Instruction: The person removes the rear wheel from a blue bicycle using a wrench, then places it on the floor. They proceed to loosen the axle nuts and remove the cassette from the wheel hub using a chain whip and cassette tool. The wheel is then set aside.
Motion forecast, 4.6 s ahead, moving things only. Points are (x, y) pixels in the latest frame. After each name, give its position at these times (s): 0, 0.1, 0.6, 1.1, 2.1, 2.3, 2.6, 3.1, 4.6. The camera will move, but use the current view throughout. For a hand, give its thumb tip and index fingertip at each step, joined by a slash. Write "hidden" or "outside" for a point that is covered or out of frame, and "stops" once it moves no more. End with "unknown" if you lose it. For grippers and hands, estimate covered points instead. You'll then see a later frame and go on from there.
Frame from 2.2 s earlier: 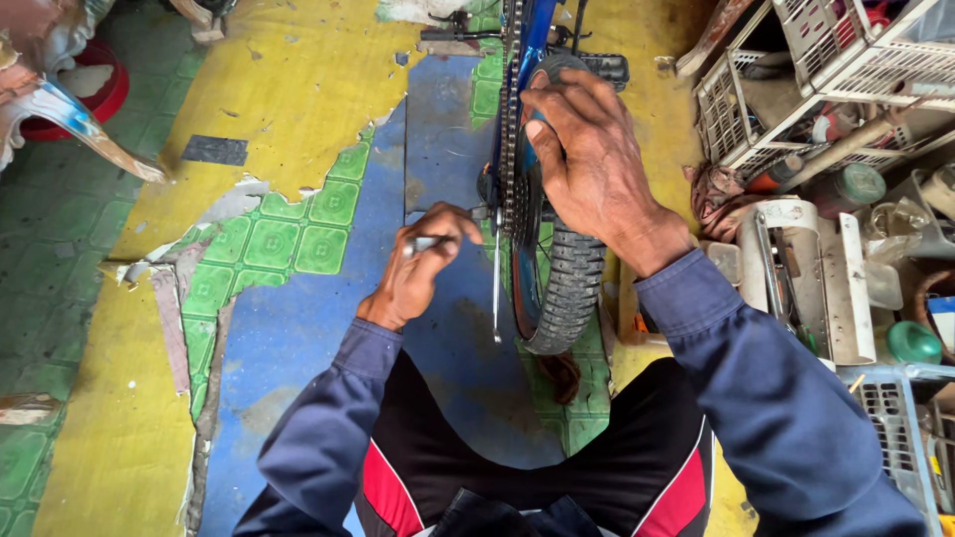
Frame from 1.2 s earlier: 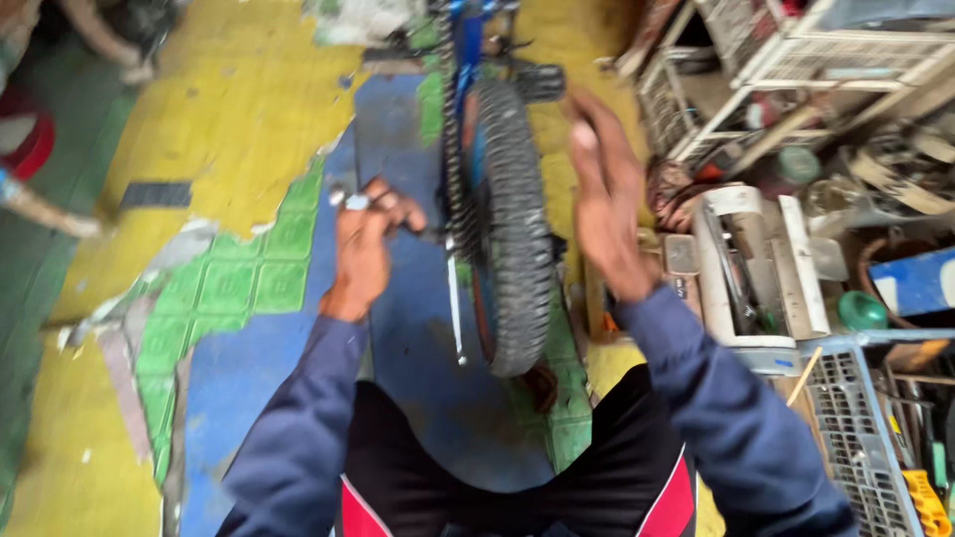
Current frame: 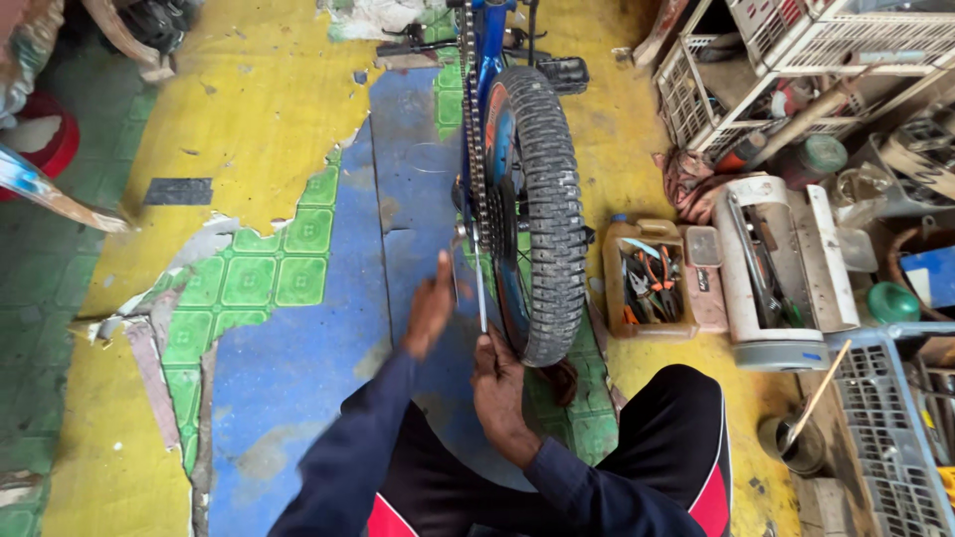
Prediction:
offset ring wrench: (448, 272) (452, 297) (432, 316) (425, 295) (399, 314) (398, 371) (453, 400) (455, 287) (452, 342)
flat combination wrench: (480, 291) (481, 292) (482, 301) (482, 315) (431, 338) (435, 406) (499, 382) (512, 379) (510, 410)
left hand: (443, 245)/(469, 293) (444, 280)/(466, 327) (444, 307)/(434, 276) (434, 269)/(456, 260) (405, 273)/(407, 281) (389, 332)/(407, 353) (460, 317)/(467, 337) (473, 302)/(483, 276) (459, 348)/(465, 321)
right hand: (481, 342)/(476, 321) (482, 344)/(477, 322) (484, 357)/(483, 334) (482, 377)/(475, 348) (431, 402)/(433, 366) (439, 469)/(437, 421) (501, 442)/(497, 403) (509, 436)/(498, 405) (507, 465)/(493, 434)

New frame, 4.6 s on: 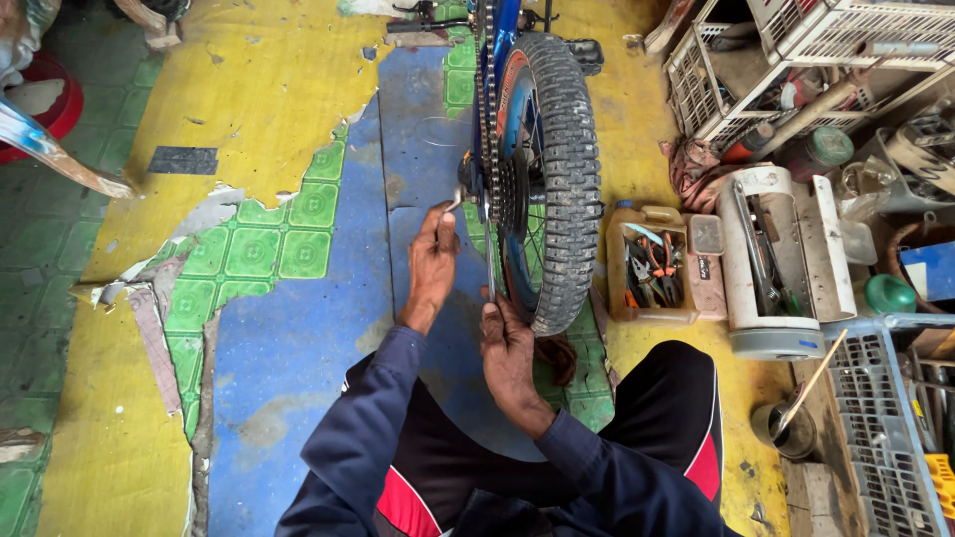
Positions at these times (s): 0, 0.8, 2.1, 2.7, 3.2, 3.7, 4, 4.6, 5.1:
offset ring wrench: (446, 213) (452, 216) (448, 205) (445, 221) (441, 219) (456, 352) (462, 364) (454, 380) (454, 380)
flat combination wrench: (489, 263) (483, 261) (477, 269) (476, 266) (481, 273) (492, 347) (510, 367) stops
bicycle rear wheel with knobby tire: (548, 185) (548, 185) (548, 185) (548, 185) (548, 185) (548, 185) (548, 185) (488, 201) (465, 193)
left hand: (452, 213)/(458, 202) (465, 214)/(462, 187) (454, 180)/(458, 192) (442, 210)/(450, 234) (440, 209)/(448, 230) (445, 286)/(452, 300) (461, 285)/(460, 309) (494, 118)/(495, 132) (490, 123)/(489, 134)
right hand: (486, 310)/(477, 293) (479, 310)/(476, 292) (464, 321)/(460, 301) (468, 320)/(460, 302) (474, 330)/(475, 314) (490, 357)/(495, 359) (514, 347)/(510, 330) (497, 310)/(537, 274) (518, 288)/(543, 257)

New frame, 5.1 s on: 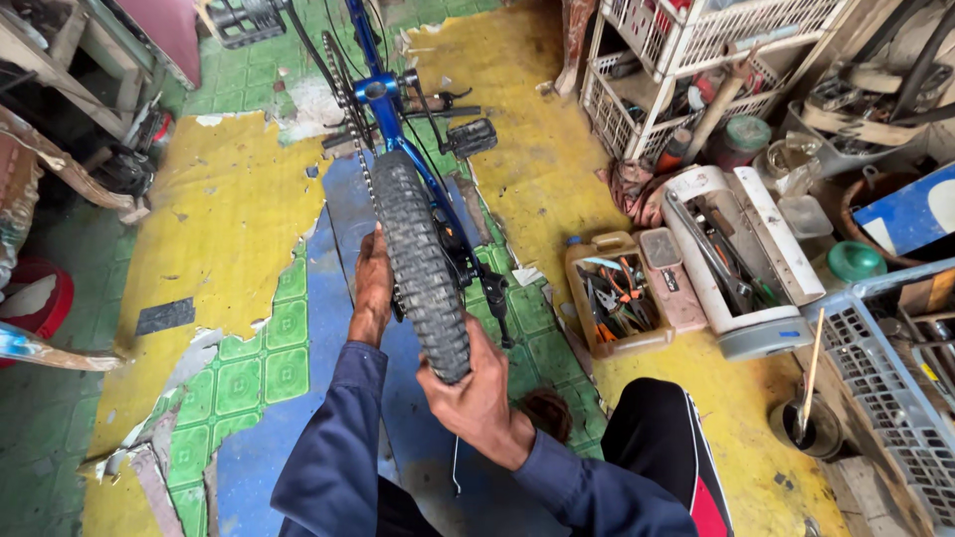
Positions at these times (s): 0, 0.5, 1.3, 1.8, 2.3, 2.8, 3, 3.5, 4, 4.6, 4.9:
offset ring wrench: (455, 462) (455, 462) (455, 462) (455, 462) (455, 462) (467, 461) (492, 406) (561, 256) (538, 258) (467, 271) (458, 273)
bicycle rear wheel with knobby tire: (419, 265) (415, 254) (426, 277) (424, 271) (446, 251) (442, 245) (444, 252) (446, 254) (424, 247) (452, 242) (450, 233)
left hand: (379, 208)/(392, 216) (384, 213)/(390, 213) (378, 213)/(385, 229) (374, 213)/(378, 236) (377, 203)/(378, 230) (374, 201)/(374, 227) (377, 205)/(376, 231) (382, 193)/(383, 222) (356, 195)/(348, 208) (407, 239)/(377, 209) (393, 258)/(371, 229)
right hand: (428, 356)/(444, 319) (425, 336)/(433, 303) (492, 251)/(490, 261) (477, 250)/(486, 255) (471, 366)/(474, 375) (409, 406)/(413, 416) (463, 365)/(462, 375) (549, 226)/(531, 230) (536, 255)/(521, 242) (491, 278)/(475, 264) (483, 284)/(472, 265)

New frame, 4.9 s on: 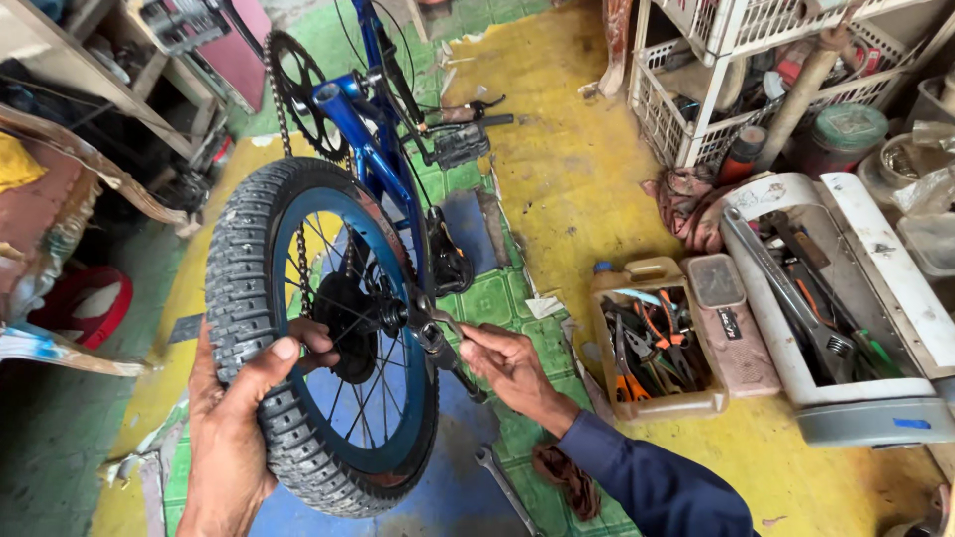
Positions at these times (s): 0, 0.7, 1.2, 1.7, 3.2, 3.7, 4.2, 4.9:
offset ring wrench: (457, 330) (467, 271) (460, 226) (439, 233) (500, 357) (508, 359) (495, 316) (410, 382)
flat combination wrench: (509, 491) (509, 491) (509, 491) (509, 491) (459, 358) (458, 342) (451, 334) (447, 337)
bicycle rear wheel with knobby tire: (325, 334) (261, 346) (307, 334) (262, 355) stops
left hand: (287, 350)/(275, 310) (308, 346)/(275, 308) (314, 325)/(319, 322) (405, 408)/(410, 414) (463, 419)/(439, 381) (469, 401)/(441, 362) (457, 377)/(431, 344) (458, 381)/(445, 350)
right hand: (467, 353)/(456, 328) (467, 258)/(453, 254) (448, 223)/(452, 206) (425, 190)/(426, 196) (499, 380)/(500, 345) (507, 380)/(508, 360) (492, 326)/(489, 313) (468, 294)/(460, 358)

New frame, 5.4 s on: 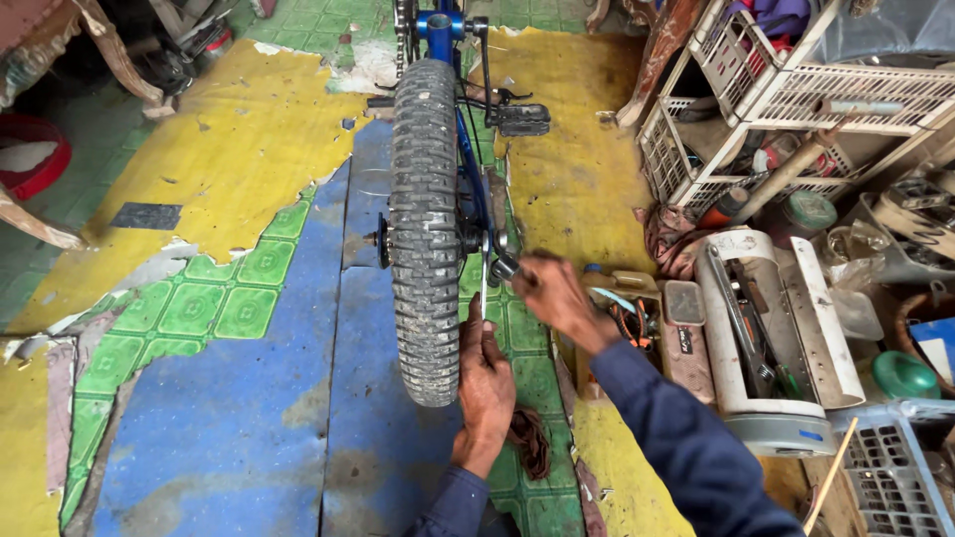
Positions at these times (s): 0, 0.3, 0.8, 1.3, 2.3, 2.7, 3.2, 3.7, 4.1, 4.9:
offset ring wrench: (516, 265) (519, 196) (559, 213) (592, 246) (365, 484) stops
flat combination wrench: (483, 286) (484, 286) (482, 291) (484, 371) (435, 461) (424, 471) stops
bicycle rear wheel with knobby tire: (427, 233) (427, 233) (427, 233) (427, 233) (427, 233) (427, 233) (427, 233) (420, 226) (426, 197) (463, 169)
bicycle chain: (400, 67) (400, 67) (400, 67) (400, 67) (400, 67) (400, 67) (400, 67) (400, 67) (401, 77) (404, 96)
left hand: (485, 333)/(478, 295) (482, 330)/(476, 296) (487, 325)/(476, 293) (494, 410)/(488, 389) (466, 452)/(451, 435) (409, 405)/(409, 387) (385, 210)/(368, 178) (471, 242)/(428, 200) (469, 180)/(416, 144) (379, 129)/(382, 145)
right hand: (515, 279)/(521, 275) (517, 179)/(505, 149) (592, 162)/(552, 209) (614, 228)/(591, 230) (577, 472)/(577, 463) (545, 534)/(536, 515) (464, 359)/(483, 301) (379, 372)/(444, 310) (419, 329)/(461, 290) (461, 273)/(496, 242)

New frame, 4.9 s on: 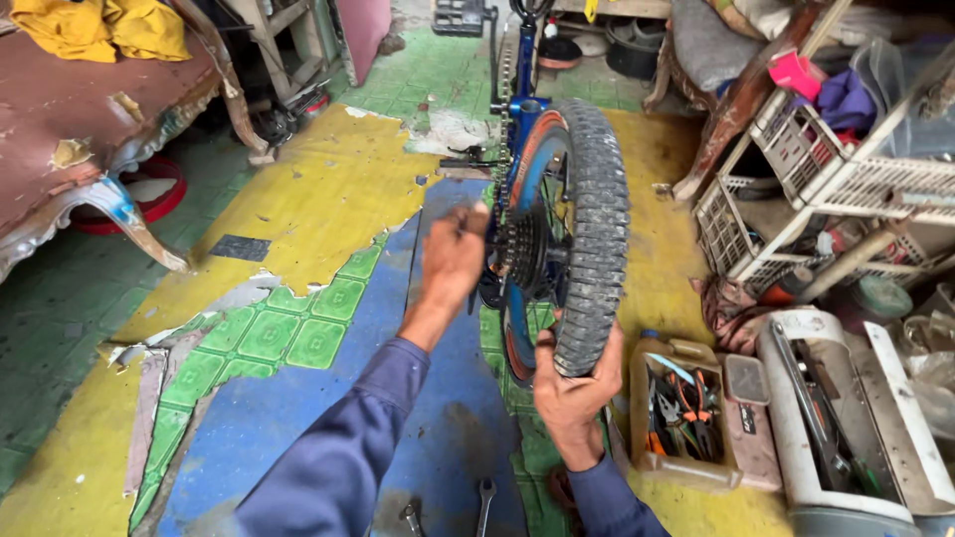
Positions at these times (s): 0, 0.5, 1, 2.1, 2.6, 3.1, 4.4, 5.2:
bicycle chain: (500, 172) (497, 157) (482, 200) (487, 190) (487, 186) (483, 188) (460, 204) (478, 193)
left hand: (483, 201)/(478, 212) (523, 205)/(514, 213) (489, 258)/(482, 261) (482, 260)/(483, 264) (467, 282)/(471, 280) (473, 278)/(471, 275) (483, 276)/(479, 269) (502, 280)/(530, 283)
right hand: (546, 334)/(583, 309) (545, 328)/(581, 302) (562, 323)/(601, 291) (568, 327)/(607, 298) (560, 334)/(601, 305) (572, 331)/(607, 300) (583, 307)/(609, 263) (567, 302)/(607, 272)

